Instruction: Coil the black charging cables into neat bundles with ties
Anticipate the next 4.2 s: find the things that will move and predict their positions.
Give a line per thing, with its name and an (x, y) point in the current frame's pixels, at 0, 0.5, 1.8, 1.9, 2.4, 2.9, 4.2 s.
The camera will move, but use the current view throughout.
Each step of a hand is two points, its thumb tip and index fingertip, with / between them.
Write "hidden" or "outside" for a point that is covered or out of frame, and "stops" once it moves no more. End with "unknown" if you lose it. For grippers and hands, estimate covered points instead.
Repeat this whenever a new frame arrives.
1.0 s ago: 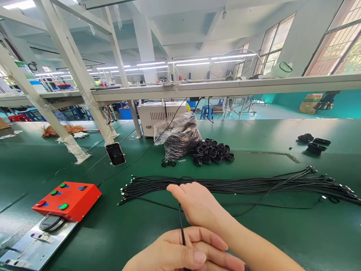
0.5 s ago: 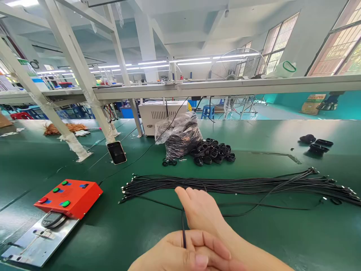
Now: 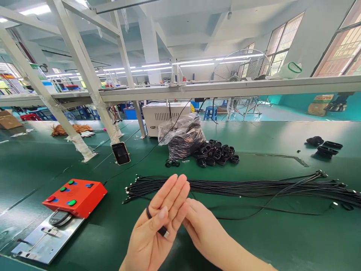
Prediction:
black charging cable: (161, 229) (160, 219) (168, 229) (170, 229) (176, 237) (182, 242) (180, 243)
left hand: (167, 207)/(172, 176) (143, 188)/(148, 168) (177, 212)/(188, 198) (177, 211)/(188, 197) (186, 219)/(195, 215) (200, 256)/(210, 237) (201, 239)/(217, 251)
right hand: (180, 205)/(173, 208) (176, 237)/(179, 242) (186, 252)/(181, 248) (186, 255)/(183, 251) (196, 253)/(195, 256) (193, 227)/(187, 233) (181, 230)/(182, 235)

